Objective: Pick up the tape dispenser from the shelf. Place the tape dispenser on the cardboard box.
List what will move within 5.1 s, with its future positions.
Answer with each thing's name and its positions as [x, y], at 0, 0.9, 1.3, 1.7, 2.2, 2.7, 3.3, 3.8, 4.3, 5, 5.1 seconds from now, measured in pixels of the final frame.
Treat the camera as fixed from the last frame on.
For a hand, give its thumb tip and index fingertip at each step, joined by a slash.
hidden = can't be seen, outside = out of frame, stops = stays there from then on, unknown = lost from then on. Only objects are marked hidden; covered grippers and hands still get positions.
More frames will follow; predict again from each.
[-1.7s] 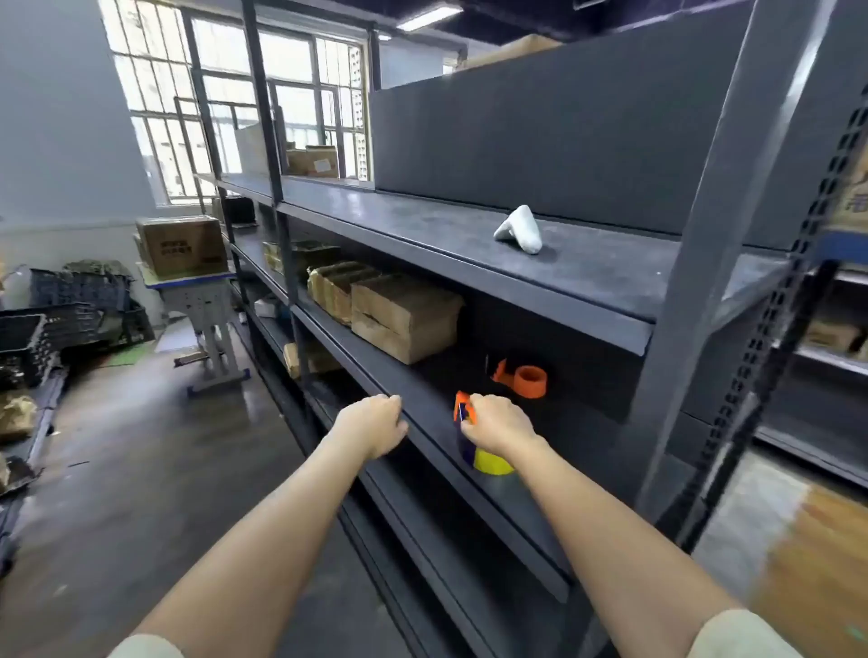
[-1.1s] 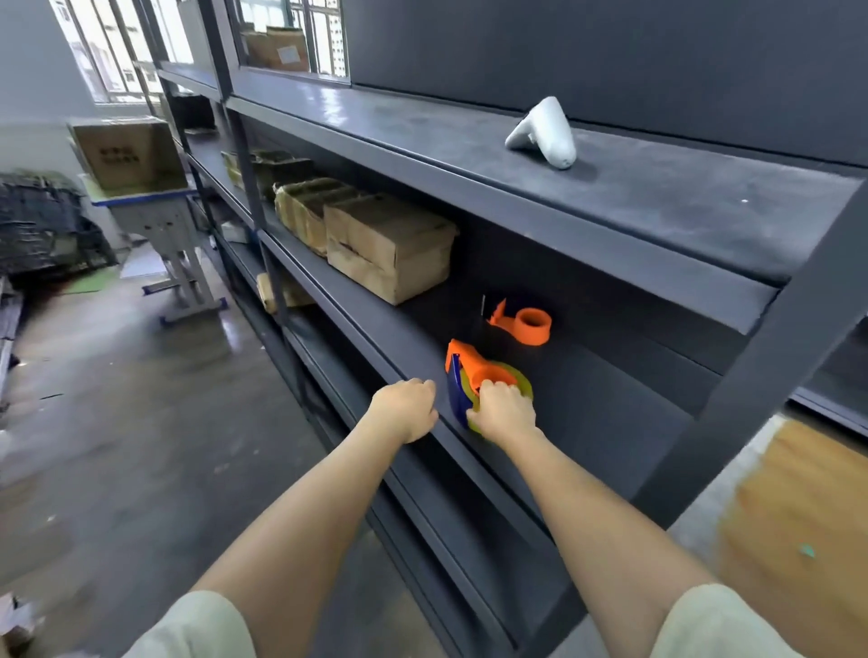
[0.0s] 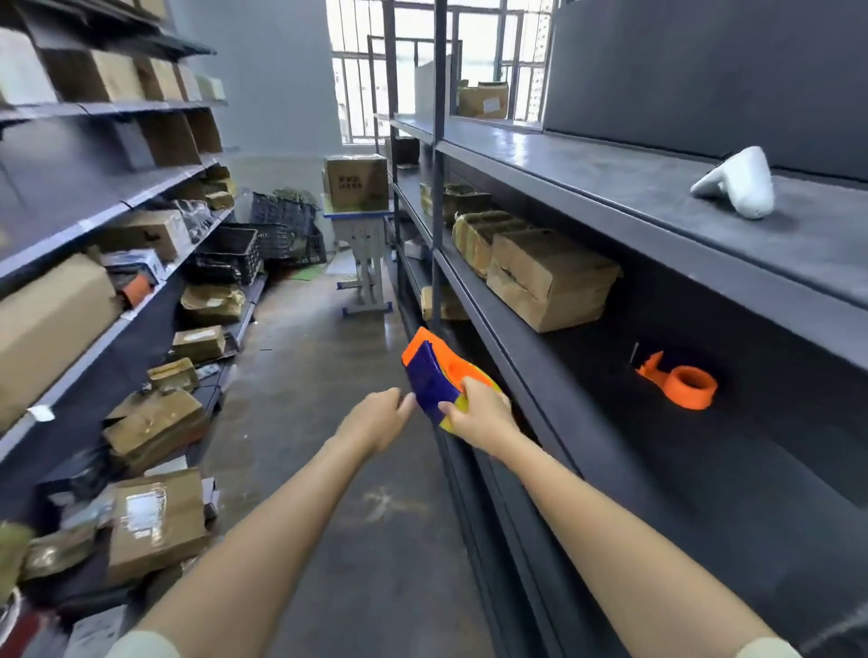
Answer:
orange and blue tape dispenser with yellow tape: [449, 381] [245, 300] [255, 239] [264, 198] [259, 177] [259, 157] [265, 141] [303, 136] [319, 134] [338, 148] [340, 150]
left hand: [411, 392]/[400, 418] [253, 296]/[257, 302] [257, 245]/[261, 249] [261, 204]/[264, 208] [256, 184]/[258, 186] [257, 166]/[260, 168] [265, 150]/[266, 149] [312, 145]/[311, 144] [332, 144]/[332, 144] [351, 161]/[356, 161] [353, 165]/[358, 165]
right hand: [440, 400]/[457, 401] [270, 298]/[285, 306] [281, 244]/[288, 246] [279, 200]/[283, 201] [275, 182]/[278, 183] [277, 166]/[282, 168] [287, 150]/[291, 152] [317, 147]/[324, 150] [331, 145]/[330, 142] [347, 162]/[354, 158] [348, 165]/[354, 161]

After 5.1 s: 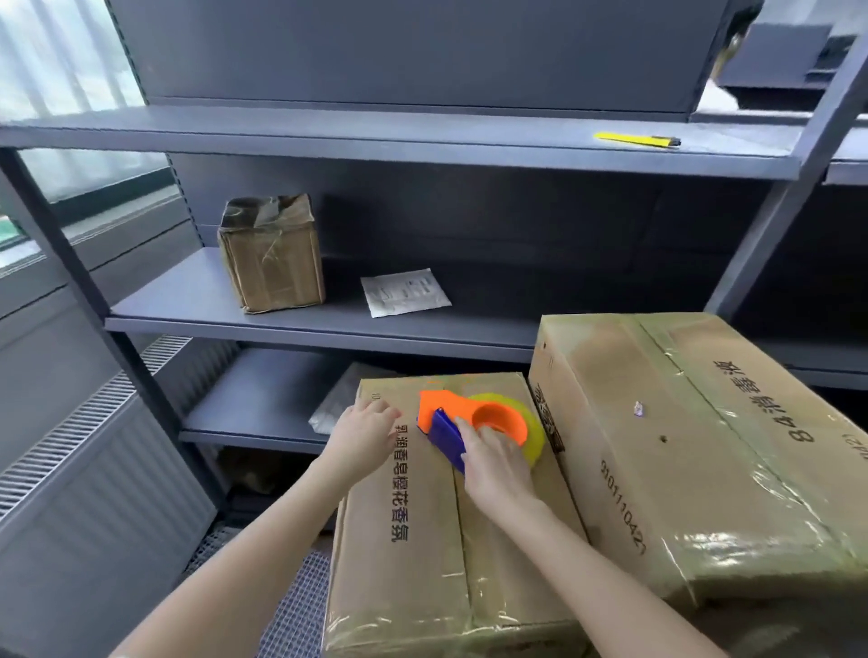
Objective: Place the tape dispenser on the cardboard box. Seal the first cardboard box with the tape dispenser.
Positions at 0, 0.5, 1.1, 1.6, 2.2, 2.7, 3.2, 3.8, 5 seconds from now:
orange and blue tape dispenser with yellow tape: [480, 429] [462, 426] [440, 443] [440, 443] [440, 443] [440, 443] [440, 443] [433, 443] [541, 425]
smaller cardboard box with Chinese print: [450, 522] [468, 526] [470, 522] [462, 530] [446, 544] [458, 514] [474, 511] [469, 504] [469, 504]
left hand: [392, 425]/[400, 404] [388, 406]/[392, 395] [415, 400]/[403, 378] [388, 415]/[369, 394] [328, 475]/[291, 469] [344, 512]/[298, 518] [372, 509]/[314, 508] [395, 489]/[361, 451] [513, 466]/[495, 415]
right hand: [471, 448]/[460, 407] [422, 510]/[424, 470] [324, 533]/[394, 453] [332, 587]/[376, 480] outside/[367, 550] [498, 595]/[433, 531] [478, 592]/[441, 519] [449, 457]/[447, 413] [534, 457]/[531, 429]

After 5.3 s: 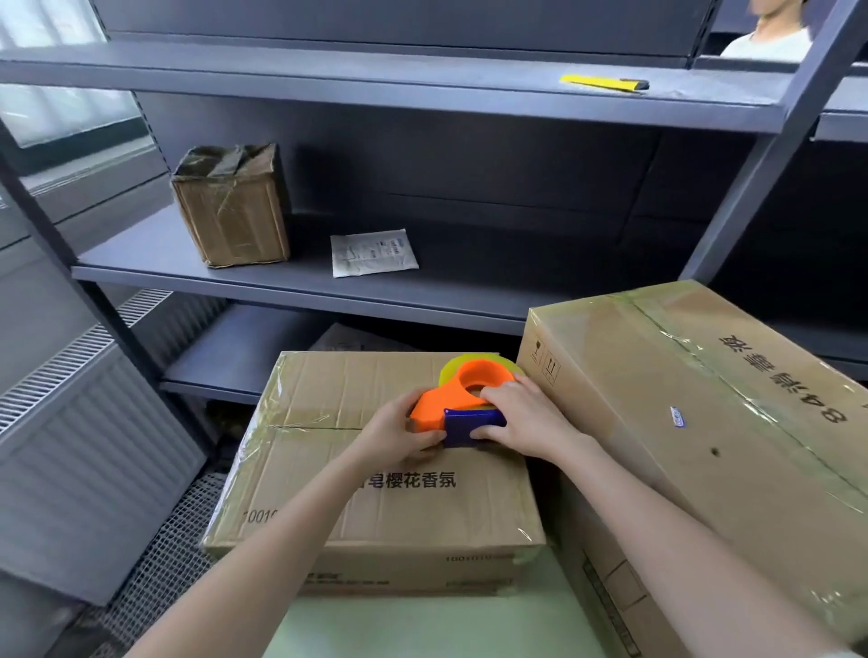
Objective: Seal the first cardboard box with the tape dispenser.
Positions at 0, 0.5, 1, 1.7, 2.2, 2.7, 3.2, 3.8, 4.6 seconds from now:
orange and blue tape dispenser with yellow tape: [468, 400] [373, 403] [346, 389] [365, 374] [347, 380] [300, 389] [312, 394] [315, 398] [310, 393]
left hand: [446, 434]/[439, 390] [310, 394]/[327, 403] [299, 386]/[307, 394] [303, 377]/[300, 383] [281, 388]/[285, 387] [238, 377]/[231, 387] [231, 385]/[226, 398] [236, 387]/[239, 393] [247, 368]/[235, 398]
right hand: [465, 427]/[475, 407] [376, 401]/[397, 395] [346, 373]/[357, 366] [379, 384]/[360, 341] [363, 387]/[345, 346] [321, 388]/[302, 348] [337, 396]/[317, 358] [326, 416]/[330, 372] [325, 410]/[323, 371]

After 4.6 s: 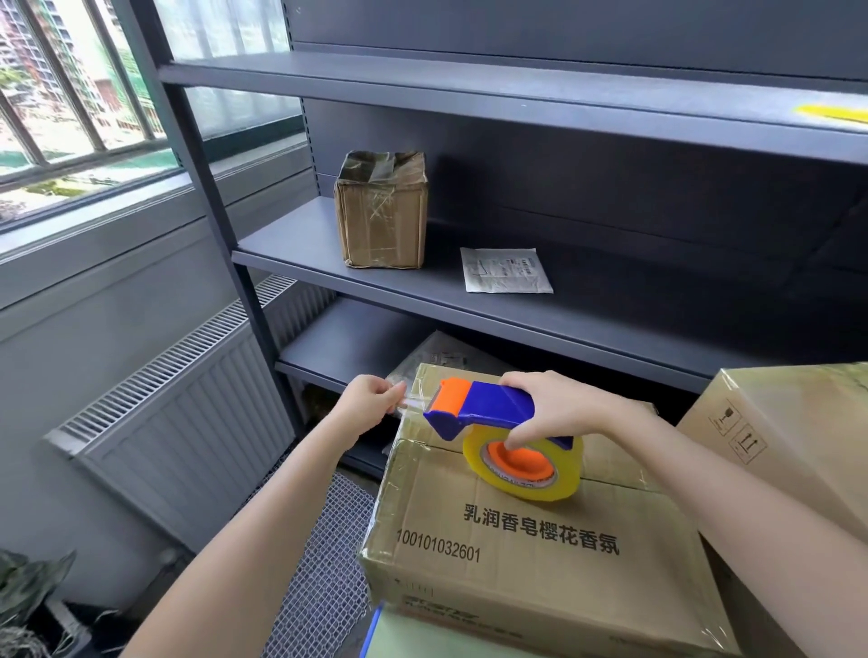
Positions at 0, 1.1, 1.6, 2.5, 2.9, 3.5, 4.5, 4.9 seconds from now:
orange and blue tape dispenser with yellow tape: [507, 433] [552, 440] [551, 441] [519, 435] [530, 439] [620, 468] [616, 473] [579, 459]
smaller cardboard box with Chinese print: [542, 513] [542, 513] [542, 513] [542, 513] [542, 513] [525, 509] [516, 505] [476, 494]
left hand: [405, 380]/[394, 410] [381, 426]/[375, 452] [398, 455]/[390, 468] [392, 405]/[388, 405] [438, 421]/[434, 384] [436, 418]/[431, 384] [519, 464]/[521, 418] [482, 458]/[484, 412]
right hand: [497, 445]/[491, 400] [537, 446]/[529, 406] [538, 445]/[528, 407] [496, 436]/[495, 402] [508, 444]/[505, 405] [602, 476]/[590, 430] [583, 472]/[574, 432] [548, 458]/[543, 422]

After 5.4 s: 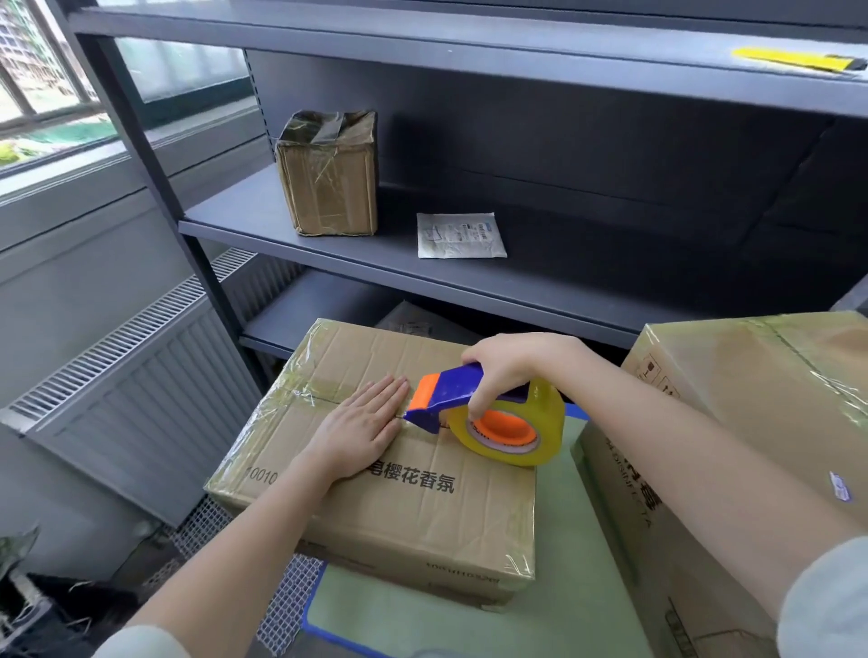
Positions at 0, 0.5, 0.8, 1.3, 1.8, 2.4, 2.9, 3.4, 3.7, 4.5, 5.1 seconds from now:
orange and blue tape dispenser with yellow tape: [488, 414] [603, 431] [623, 437] [611, 439] [581, 473] [694, 531] [683, 541] [665, 539] [648, 533] [653, 513] [487, 411]
left hand: [401, 417]/[408, 376] [404, 412]/[405, 372] [433, 401]/[421, 367] [481, 418]/[468, 373] [458, 430]/[445, 380] [475, 444]/[450, 383] [515, 445]/[482, 387] [536, 457]/[502, 394] [539, 461]/[504, 393] [522, 476]/[495, 396] [377, 431]/[386, 385]
right hand: [464, 416]/[463, 378] [574, 434]/[556, 391] [583, 440]/[564, 394] [574, 446]/[554, 398] [544, 472]/[536, 428] [647, 521]/[634, 471] [634, 539]/[612, 483] [613, 534]/[601, 486] [587, 519]/[590, 488] [584, 478]/[621, 475] [451, 445]/[485, 408]

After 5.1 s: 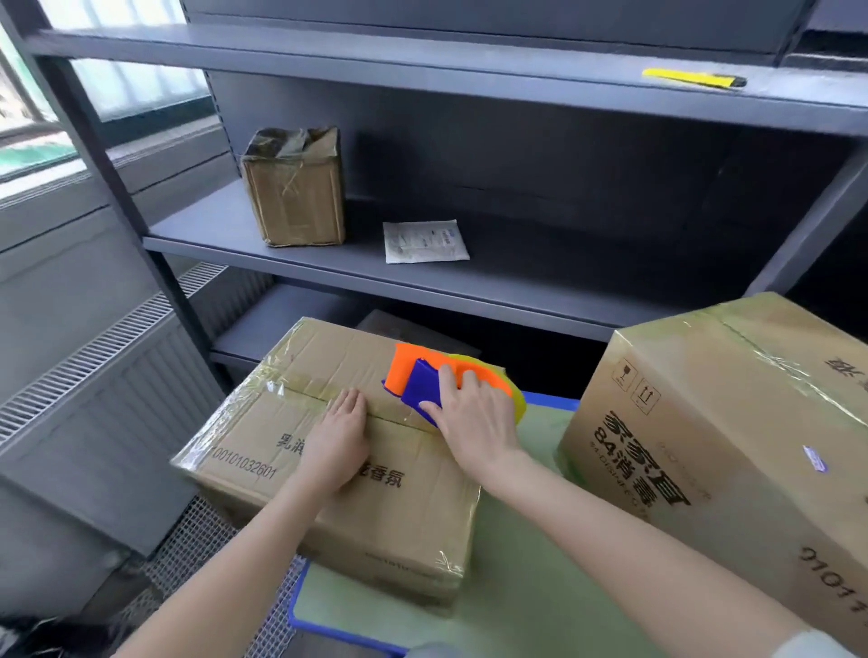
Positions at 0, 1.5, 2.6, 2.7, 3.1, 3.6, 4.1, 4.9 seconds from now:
orange and blue tape dispenser with yellow tape: [452, 387] [419, 377] [419, 377] [419, 377] [419, 377] [417, 352] [420, 349] [462, 426]
smaller cardboard box with Chinese print: [350, 448] [394, 445] [422, 451] [419, 452] [431, 449] stops
left hand: [353, 424]/[360, 381] [319, 408]/[295, 387] [359, 572]/[338, 455] [393, 556]/[363, 449] [424, 495]/[390, 468] [417, 395]/[408, 384] [403, 391]/[413, 392] [375, 401]/[383, 414]
right hand: [423, 429]/[453, 392] [365, 527]/[360, 437] [368, 558]/[395, 441] [409, 560]/[407, 443] [446, 505]/[446, 464] [470, 366]/[438, 327] [448, 370]/[440, 354] [453, 425]/[428, 380]

